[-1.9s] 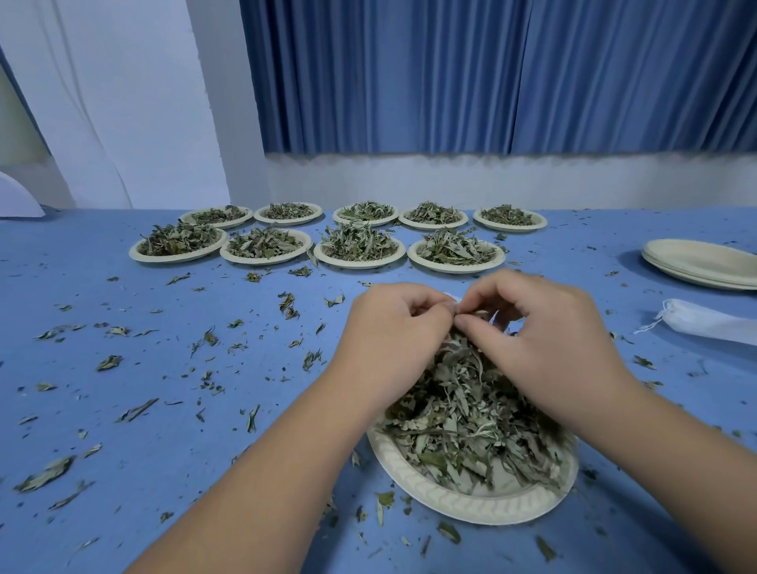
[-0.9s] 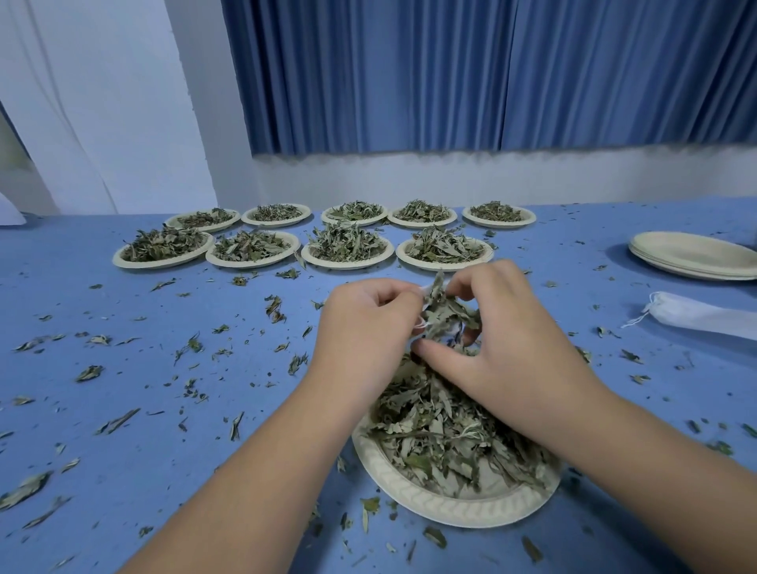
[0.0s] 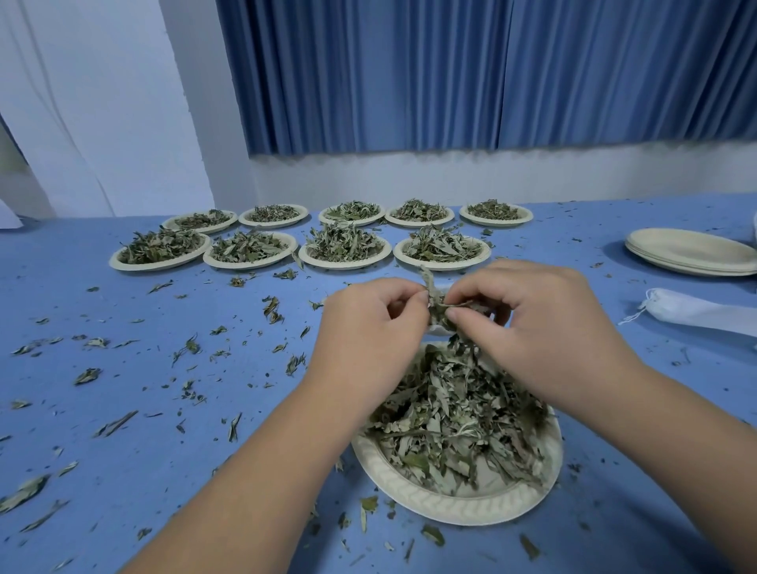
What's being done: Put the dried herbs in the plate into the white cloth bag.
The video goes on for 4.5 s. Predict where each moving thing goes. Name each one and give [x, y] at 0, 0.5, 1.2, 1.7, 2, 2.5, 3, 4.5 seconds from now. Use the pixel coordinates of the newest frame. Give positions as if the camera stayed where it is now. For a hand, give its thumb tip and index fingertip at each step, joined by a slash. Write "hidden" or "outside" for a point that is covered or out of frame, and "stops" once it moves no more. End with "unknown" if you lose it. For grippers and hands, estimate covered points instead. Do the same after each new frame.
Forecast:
white cloth drawstring bag: [433, 330] [435, 329] [444, 332] [439, 335] [423, 316] [420, 307] [431, 317] [441, 326]
handful of dried herbs: [442, 305] [451, 309] [460, 306] [458, 310] [432, 303] [429, 292] [436, 298] [440, 312]
left hand: [423, 290]/[443, 309] [427, 293]/[443, 304] [440, 289]/[464, 300] [430, 291]/[457, 303] [407, 279]/[423, 286] [401, 274]/[413, 279] [416, 276]/[433, 285] [425, 281]/[450, 283]
right hand: [447, 314]/[443, 313] [453, 316]/[434, 284] [443, 310]/[456, 308] [440, 314]/[445, 310] [443, 294]/[445, 263] [439, 326]/[443, 279] [465, 313]/[456, 308] [443, 318]/[430, 305]

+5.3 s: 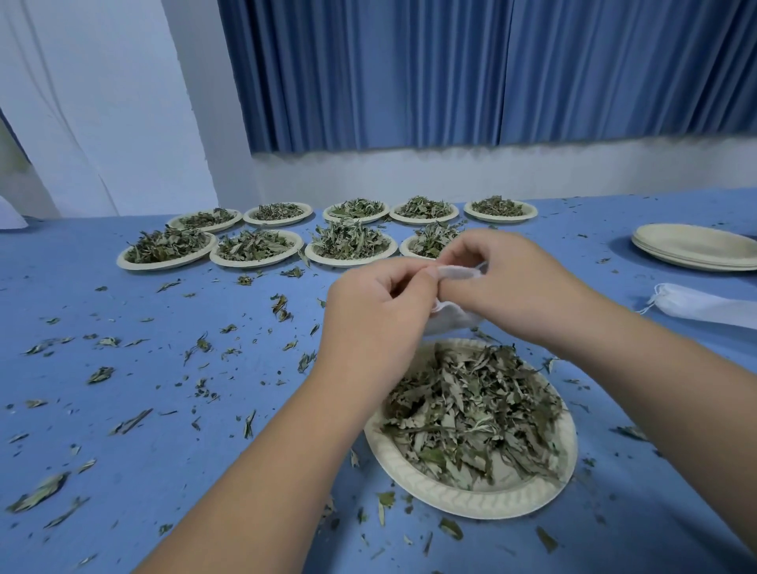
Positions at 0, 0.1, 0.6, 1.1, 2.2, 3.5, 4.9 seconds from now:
white cloth drawstring bag: [451, 305] [435, 294] [400, 281] [410, 293] [388, 315] [394, 320] [438, 319]
handful of dried herbs: hidden hidden [436, 419] [439, 433] [432, 431] [466, 355] [469, 358]
left hand: [437, 267]/[467, 269] [407, 255]/[435, 258] [375, 249]/[403, 253] [385, 259]/[412, 266] [364, 285]/[374, 300] [372, 290]/[387, 296] [431, 319]/[454, 321]
right hand: [432, 284]/[436, 277] [443, 268]/[453, 259] [397, 445]/[375, 380] [405, 470]/[380, 403] [402, 452]/[417, 425] [439, 333]/[443, 321] [439, 340]/[439, 325]

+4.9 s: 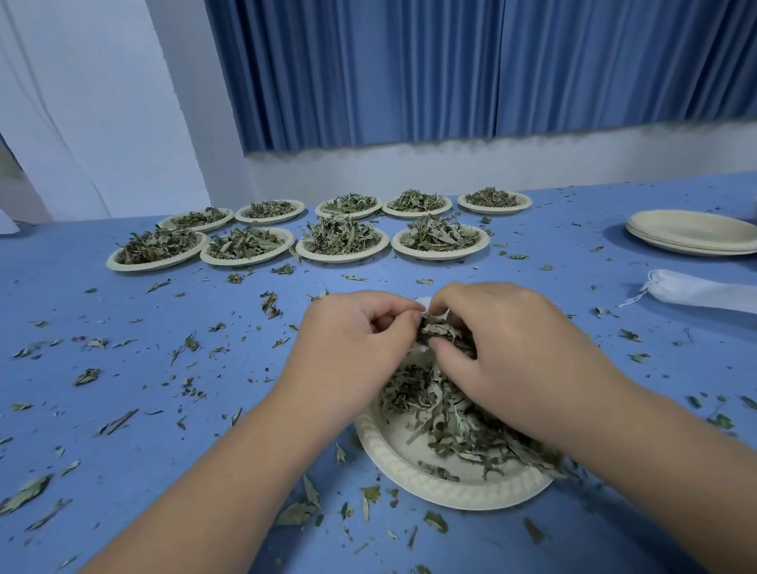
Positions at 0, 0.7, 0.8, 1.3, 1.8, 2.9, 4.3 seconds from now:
white cloth drawstring bag: [422, 310] [415, 339] [415, 343] [414, 340] [412, 340] [420, 342] [408, 346]
handful of dried herbs: [455, 349] [450, 351] [449, 347] [444, 351] [445, 345] [451, 333] [448, 333]
left hand: [416, 310]/[438, 312] [413, 300]/[440, 310] [413, 305]/[439, 316] [414, 303]/[435, 316] [410, 305]/[430, 316] [419, 304]/[441, 317] [396, 299]/[416, 304]
right hand: [424, 331]/[424, 316] [419, 325]/[420, 326] [421, 327]/[430, 321] [430, 331]/[430, 320] [403, 380]/[422, 314] [432, 337]/[433, 333] [430, 355]/[400, 301]

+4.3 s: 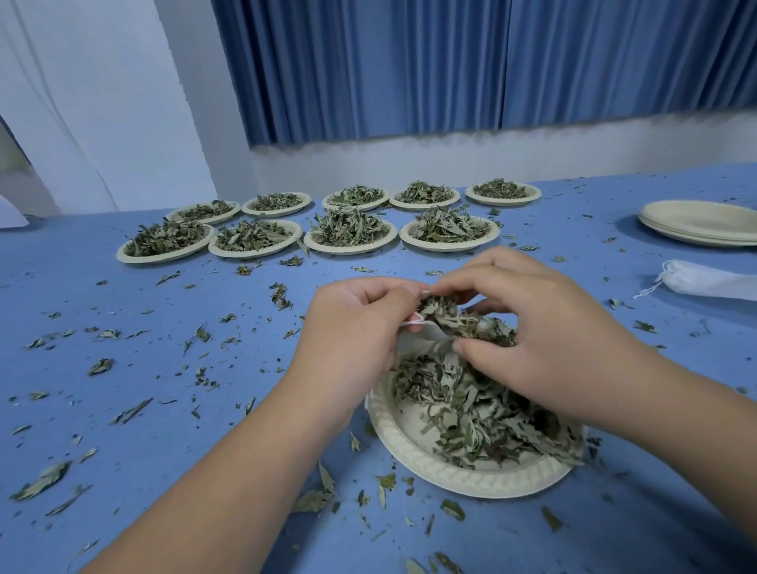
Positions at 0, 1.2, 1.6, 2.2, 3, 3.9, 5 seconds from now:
white cloth drawstring bag: [422, 336] [439, 335] [444, 336] [449, 333] [429, 317] [434, 314] [451, 332]
handful of dried herbs: [464, 322] [459, 317] [453, 322] [456, 319] [434, 301] [467, 305] [481, 314]
left hand: [410, 288]/[431, 293] [428, 291]/[450, 296] [438, 294]/[460, 301] [444, 295]/[470, 307] [406, 282]/[424, 284] [412, 278]/[434, 282] [436, 287]/[458, 296]
right hand: [445, 344]/[415, 290] [451, 327]/[451, 317] [447, 317]/[445, 332] [448, 313]/[467, 305] [452, 307]/[489, 290] [451, 317]/[462, 310] [446, 331]/[436, 317]

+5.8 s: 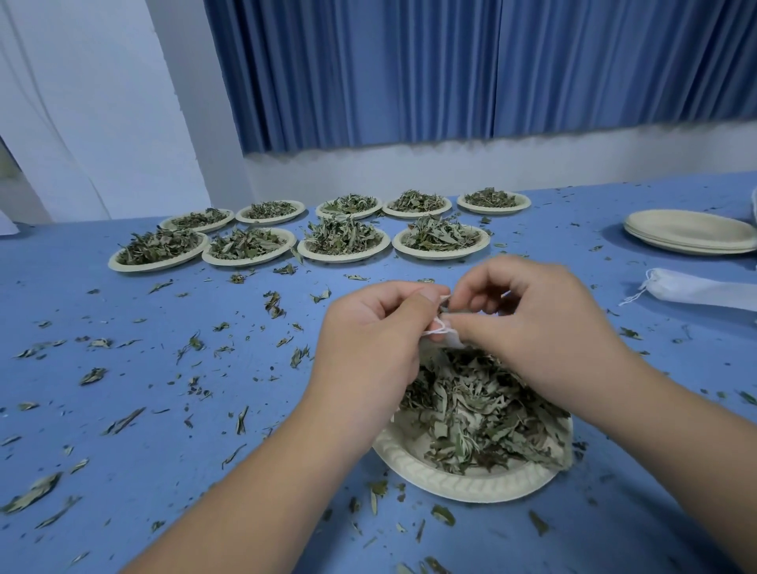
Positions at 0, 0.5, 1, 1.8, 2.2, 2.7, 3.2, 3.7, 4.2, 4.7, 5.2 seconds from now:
white cloth drawstring bag: [442, 331] [437, 330] [420, 312] [428, 317] [412, 312] [377, 285] [383, 299] [387, 307] [383, 305] [393, 315] [421, 334]
handful of dried herbs: hidden hidden hidden hidden [490, 408] [460, 407] [456, 410] [456, 408] [480, 394] [475, 357] [460, 349]
left hand: [426, 293]/[449, 298] [422, 289]/[445, 294] [397, 271]/[418, 286] [410, 278]/[427, 293] [390, 280]/[406, 296] [356, 260]/[377, 273] [363, 273]/[379, 288] [369, 279]/[386, 297] [364, 277]/[380, 295] [370, 288]/[383, 300] [409, 306]/[419, 321]
right hand: [433, 324]/[445, 312] [419, 306]/[408, 301] [429, 280]/[400, 277] [408, 302]/[401, 298] [446, 319]/[471, 329] [402, 437]/[436, 384] [412, 427]/[430, 413] [434, 419]/[444, 428] [448, 391]/[443, 407] [462, 333]/[460, 329] [448, 341]/[446, 353]

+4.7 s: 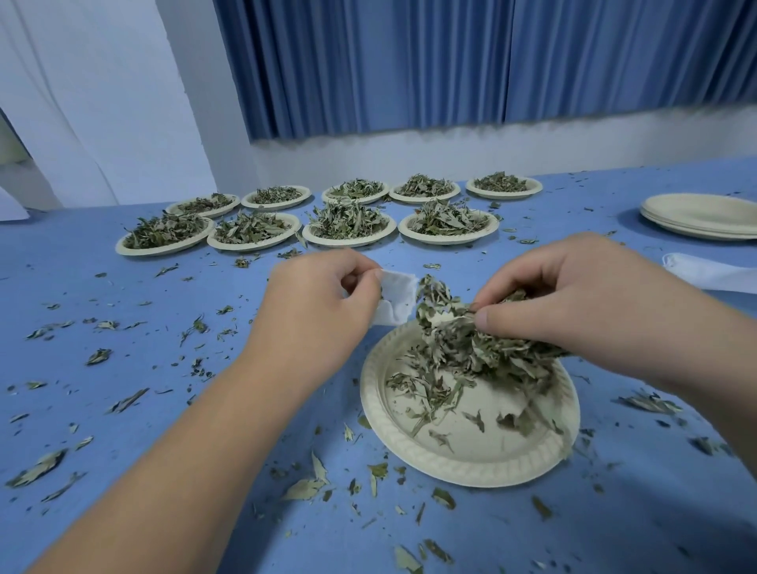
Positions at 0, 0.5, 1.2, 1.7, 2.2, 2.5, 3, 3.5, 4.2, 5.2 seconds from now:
white cloth drawstring bag: [396, 297] [424, 317] [432, 323] [428, 330] [429, 328] [424, 329] [423, 335] [416, 319] [424, 321] [422, 325]
handful of dried herbs: [479, 340] [464, 332] [461, 332] [460, 323] [468, 313] [467, 312] [471, 312] [486, 319] [479, 320] [469, 310]
left hand: [372, 270]/[386, 281] [413, 287]/[422, 303] [426, 296]/[445, 304] [430, 292]/[457, 308] [428, 287]/[452, 302] [425, 290]/[450, 304] [425, 288]/[447, 305] [412, 277]/[435, 290] [419, 273]/[438, 286] [419, 279]/[439, 290]
right hand: [466, 314]/[464, 310] [452, 323]/[450, 335] [444, 325]/[435, 332] [432, 309]/[425, 311] [437, 306]/[443, 313] [440, 313]/[440, 313] [441, 318]/[445, 311] [442, 301]/[462, 295] [440, 301]/[454, 303] [442, 300]/[427, 275]

